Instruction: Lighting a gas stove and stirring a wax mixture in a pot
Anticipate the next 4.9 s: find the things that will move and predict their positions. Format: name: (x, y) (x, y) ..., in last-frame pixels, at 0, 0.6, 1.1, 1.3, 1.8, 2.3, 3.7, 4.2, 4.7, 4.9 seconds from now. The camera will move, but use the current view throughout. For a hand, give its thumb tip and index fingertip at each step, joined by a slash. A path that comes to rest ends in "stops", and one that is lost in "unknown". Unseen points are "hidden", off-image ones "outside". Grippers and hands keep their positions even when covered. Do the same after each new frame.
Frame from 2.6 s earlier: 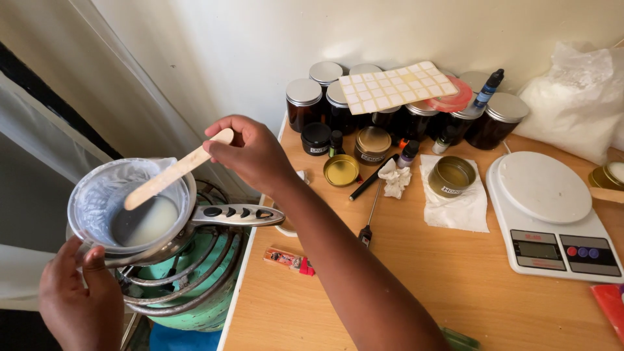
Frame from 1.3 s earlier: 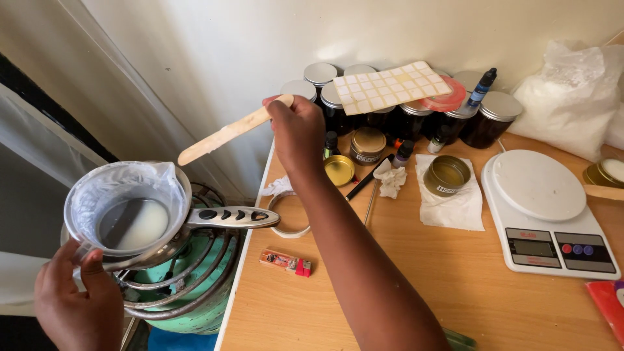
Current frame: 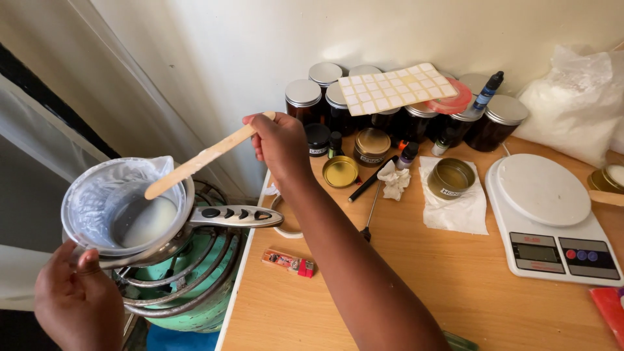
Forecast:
wooden stirring stick: (209, 155) (166, 174) (185, 162) (202, 153) (194, 151) (179, 163) (166, 152) (158, 185) (198, 151) (163, 156)
right hand: (252, 123)/(244, 124) (210, 151)/(199, 149) (228, 144)/(219, 142) (244, 132)/(236, 135) (228, 131)/(228, 134) (219, 149)/(215, 145) (218, 142)/(213, 140) (196, 169)/(187, 167) (243, 133)/(232, 131) (224, 123)/(219, 139)

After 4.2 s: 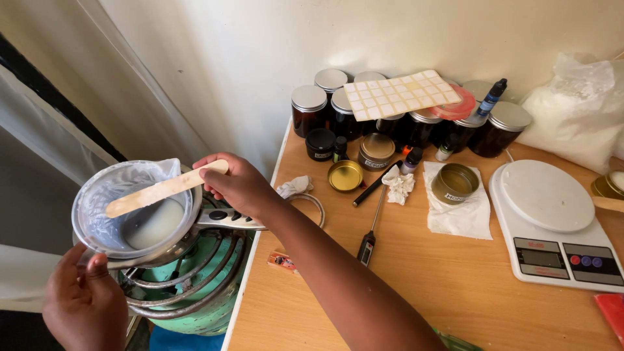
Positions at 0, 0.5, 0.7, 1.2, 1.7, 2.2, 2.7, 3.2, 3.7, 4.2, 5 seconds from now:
wooden stirring stick: (167, 188) (206, 155) (173, 160) (173, 187) (233, 158) (195, 186) (181, 180) (184, 182) (170, 187) (216, 164) (193, 170)
right hand: (204, 173)/(195, 170) (250, 138)/(239, 136) (232, 129)/(227, 143) (220, 155)/(217, 167) (276, 130)/(280, 140) (227, 152)/(223, 156) (225, 164)/(221, 167) (231, 161)/(226, 163) (208, 172)/(192, 166) (259, 145)/(248, 143) (239, 155)/(237, 152)

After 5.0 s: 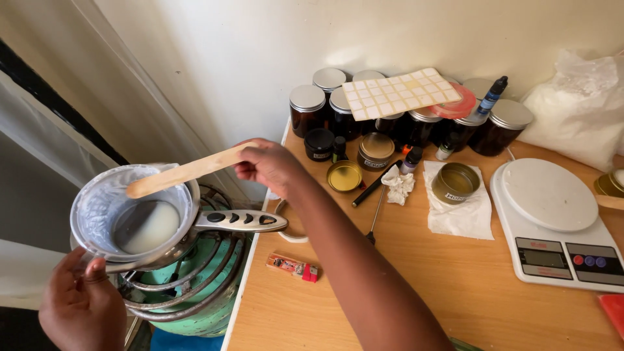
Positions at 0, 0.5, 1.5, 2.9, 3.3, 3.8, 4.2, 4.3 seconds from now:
wooden stirring stick: (191, 170) (229, 139) (209, 155) (179, 184) (165, 199) (174, 202) (178, 210) (171, 206)
left hand: (97, 257)/(82, 250) (99, 258)/(87, 249) (106, 252)/(91, 246) (103, 252)/(93, 238) (105, 252)/(94, 235) (99, 249)/(89, 238) stops
right hand: (237, 154)/(235, 151) (272, 125)/(256, 120) (238, 148)/(221, 143) (198, 179)/(182, 174) (185, 196)/(171, 191) (197, 194)/(185, 193) (190, 201)/(179, 198) (191, 197)/(180, 192)

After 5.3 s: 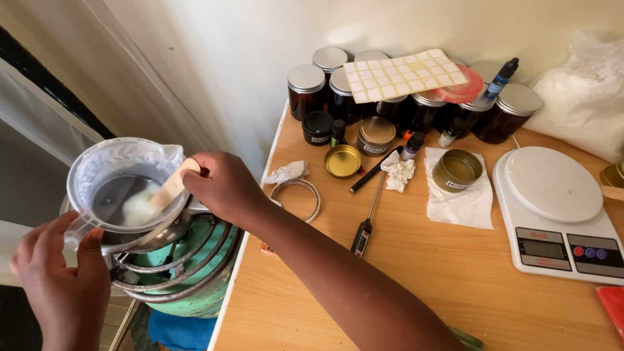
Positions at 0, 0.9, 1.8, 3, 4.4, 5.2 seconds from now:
wooden stirring stick: (175, 185) (175, 175) (172, 170) (172, 181) (160, 181) (157, 188)
left hand: (99, 233)/(76, 216) (93, 240)/(72, 224) (85, 232)/(66, 217) stops
right hand: (190, 173)/(204, 182) (185, 171)/(213, 181) (182, 169)/(214, 181) (181, 172)/(211, 186) (181, 171)/(206, 188) (179, 177)/(186, 192)

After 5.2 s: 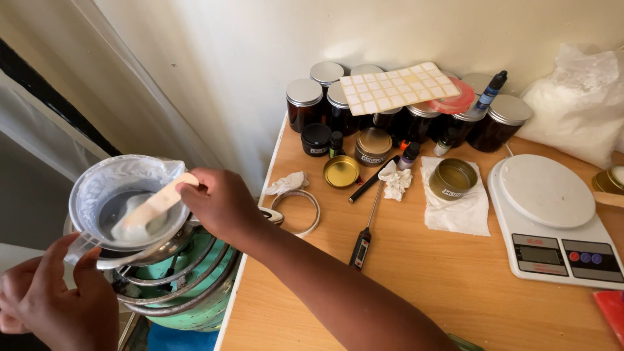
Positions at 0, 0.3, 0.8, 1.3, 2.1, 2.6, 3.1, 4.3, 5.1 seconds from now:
left hand: (88, 249)/(75, 237) (88, 249)/(72, 237) (86, 248)/(71, 236) (79, 251)/(68, 234) (80, 254)/(72, 220) (93, 255)/(77, 225) (97, 252)/(82, 223) (95, 253)/(82, 223) (102, 253)/(84, 224)
right hand: (182, 190)/(189, 204) (185, 190)/(204, 205) (183, 188)/(200, 204) (173, 188)/(204, 200) (168, 195)/(197, 207) (167, 199)/(198, 209) (168, 198)/(195, 209) (171, 191)/(187, 205) (174, 185)/(197, 199)

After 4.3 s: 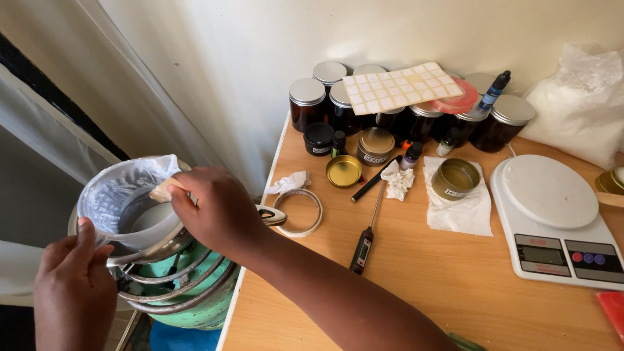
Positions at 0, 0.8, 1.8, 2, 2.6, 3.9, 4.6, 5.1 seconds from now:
wooden stirring stick: (169, 189) (169, 188) (172, 190) (156, 204) (176, 199) (166, 199) stops
left hand: (102, 250)/(89, 221) (108, 251)/(91, 222) (103, 259)/(76, 237) (103, 261)/(78, 238) (104, 260)/(79, 237) (107, 255)/(101, 256) (106, 254)/(103, 272) (108, 255)/(104, 266)
right hand: (177, 190)/(192, 203) (180, 183)/(203, 197) (184, 193)/(204, 203) (179, 197)/(202, 204) (186, 197)/(211, 208) (177, 196)/(200, 207) stops

